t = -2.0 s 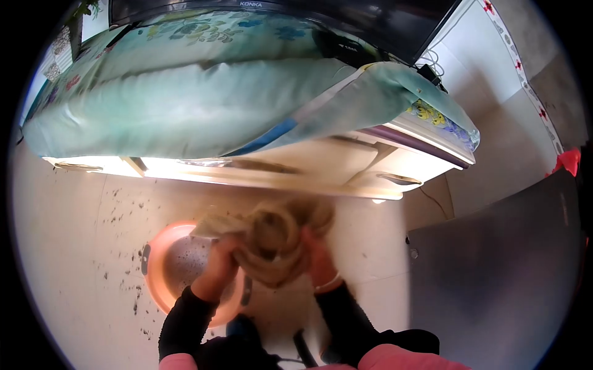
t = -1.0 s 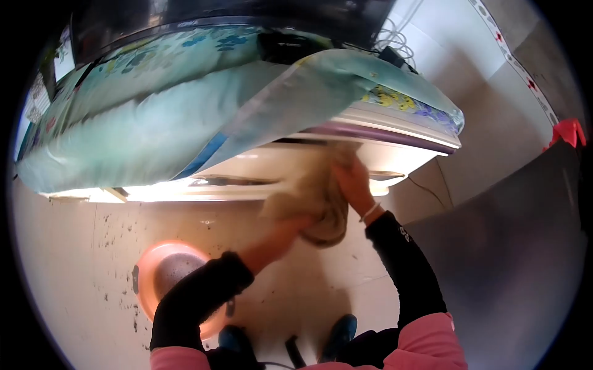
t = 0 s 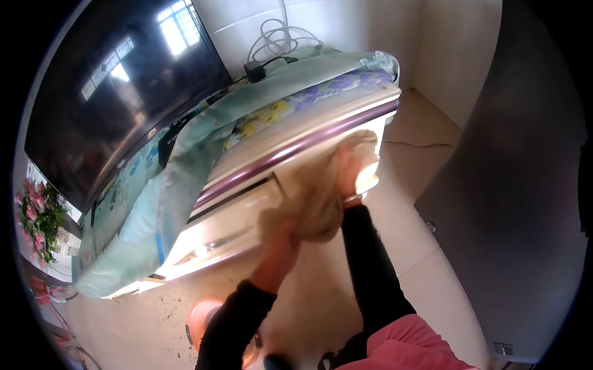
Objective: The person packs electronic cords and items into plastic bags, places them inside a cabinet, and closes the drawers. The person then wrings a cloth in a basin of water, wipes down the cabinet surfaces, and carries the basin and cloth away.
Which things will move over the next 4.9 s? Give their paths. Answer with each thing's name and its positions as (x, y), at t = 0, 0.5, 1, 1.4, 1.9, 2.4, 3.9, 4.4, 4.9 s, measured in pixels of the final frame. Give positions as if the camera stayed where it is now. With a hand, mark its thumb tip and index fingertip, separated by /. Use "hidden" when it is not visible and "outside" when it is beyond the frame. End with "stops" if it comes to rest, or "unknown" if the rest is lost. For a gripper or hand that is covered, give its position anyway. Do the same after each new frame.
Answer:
beige cleaning cloth: (317, 194) (297, 201) (315, 196) (316, 219) (328, 219) (293, 246) (298, 274) (306, 256) (309, 249)
left hand: (293, 227)/(295, 216) (281, 229)/(284, 216) (292, 226)/(291, 207) (304, 238)/(308, 235) (301, 262)/(304, 247) (276, 276)/(279, 260) (295, 288)/(292, 276) (282, 280)/(283, 267) (283, 280)/(286, 275)
right hand: (343, 145)/(341, 162) (312, 154)/(316, 159) (339, 143)/(339, 155) (318, 185)/(323, 180) (332, 174)/(328, 174) (274, 216)/(271, 202) (275, 235)/(278, 229) (300, 199)/(314, 194) (310, 177)/(325, 179)

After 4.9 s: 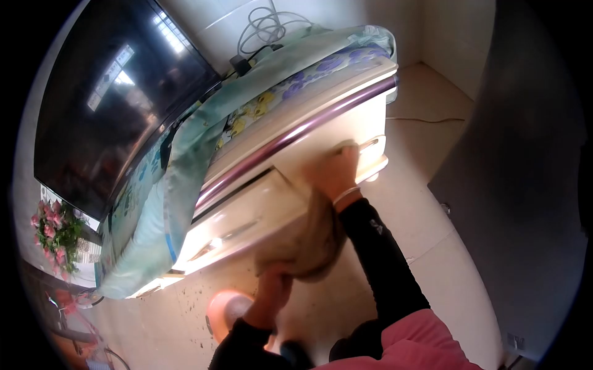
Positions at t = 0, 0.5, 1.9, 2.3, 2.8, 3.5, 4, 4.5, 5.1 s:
beige cleaning cloth: (313, 239) (299, 248) (294, 268) (360, 195) (328, 231) (356, 224) (308, 259) (252, 308) (182, 305)
left hand: (288, 272)/(290, 266) (276, 286)/(275, 277) (275, 286)/(278, 270) (344, 230)/(347, 222) (320, 256)/(320, 245) (356, 234)/(352, 224) (301, 261)/(307, 262) (226, 299)/(234, 291) (180, 314)/(183, 300)
right hand: (311, 165)/(328, 164) (316, 191)/(311, 194) (291, 236)/(296, 224) (372, 142)/(368, 147) (335, 191)/(324, 188) (369, 175)/(368, 176) (305, 215)/(306, 212) (250, 299)/(252, 300) (186, 310)/(175, 299)

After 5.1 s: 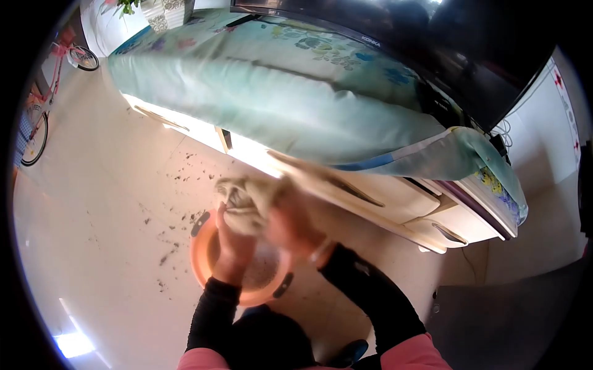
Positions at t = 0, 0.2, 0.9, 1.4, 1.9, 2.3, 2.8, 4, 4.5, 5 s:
beige cleaning cloth: (250, 203) (260, 166) (421, 224) (319, 193) (347, 216) (257, 172) (394, 240) (412, 213) (280, 199) (293, 237)
left hand: (224, 205)/(248, 194) (237, 219)/(248, 217) (262, 218)/(272, 215) (252, 219)/(264, 215) (304, 222)/(305, 217) (261, 179)/(268, 171) (378, 244)/(387, 228) (347, 224)/(359, 213) (286, 229)/(296, 206) (282, 246)/(300, 240)
right hand: (257, 216)/(257, 192) (267, 161)/(268, 158) (419, 235)/(425, 216) (338, 206)/(338, 199) (359, 226)/(364, 202) (266, 165)/(261, 156) (402, 232)/(412, 220) (425, 190)/(429, 184) (286, 201)/(289, 186) (319, 234)/(327, 225)

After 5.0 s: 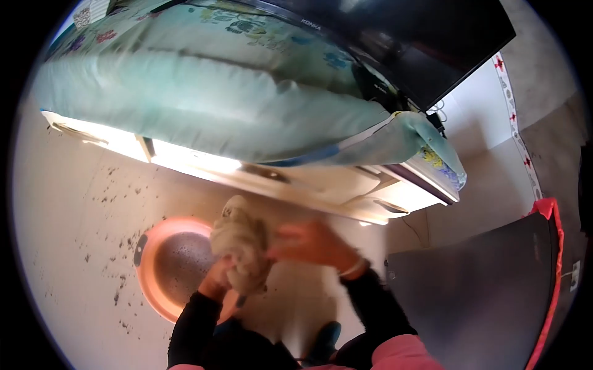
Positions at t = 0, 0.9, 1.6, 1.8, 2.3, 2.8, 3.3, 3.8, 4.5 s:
beige cleaning cloth: (241, 243) (162, 248) (160, 258) (163, 256) (171, 264) (132, 271) (135, 301) hidden hidden
orange plastic basin: (189, 271) (189, 271) (189, 271) (189, 271) (189, 271) (193, 271) (195, 271) (218, 294) hidden
green floral cabinet cover: (255, 97) (255, 97) (255, 97) (284, 108) (282, 118) stops
left hand: (233, 256)/(248, 244) (167, 253)/(181, 234) (150, 259)/(171, 237) (151, 254)/(174, 232) (194, 245)/(185, 216) (129, 275)/(147, 249) (128, 299)/(145, 280) unknown
right hand: (276, 242)/(280, 228) (387, 291)/(386, 277) (261, 284)/(258, 276) (372, 211)/(367, 209) (432, 264)/(439, 260) (241, 288)/(239, 275) (239, 275)/(230, 267) (309, 318)/(299, 313) unknown

